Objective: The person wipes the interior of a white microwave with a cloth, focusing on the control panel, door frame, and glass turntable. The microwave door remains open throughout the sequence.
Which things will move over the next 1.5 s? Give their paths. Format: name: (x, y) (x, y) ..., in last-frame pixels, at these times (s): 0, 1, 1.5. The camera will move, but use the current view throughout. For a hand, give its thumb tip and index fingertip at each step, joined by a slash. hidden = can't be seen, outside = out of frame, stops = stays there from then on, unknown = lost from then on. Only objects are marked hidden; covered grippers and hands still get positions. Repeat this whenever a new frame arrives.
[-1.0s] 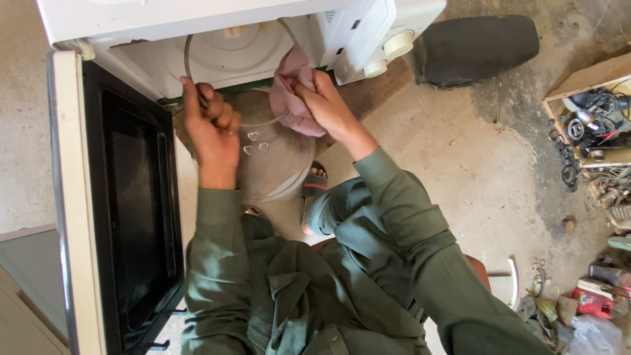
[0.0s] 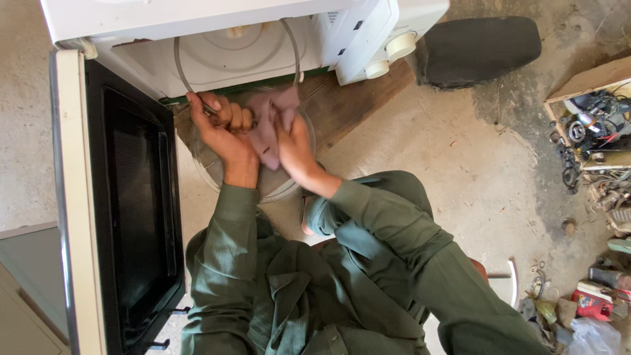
pink cloth: (272, 118) (295, 90) (274, 117)
left hand: (186, 97)/(216, 111) (169, 90)/(205, 106) (178, 99)/(215, 111)
right hand: (278, 114)/(280, 127) (297, 84)/(290, 93) (279, 113)/(274, 114)

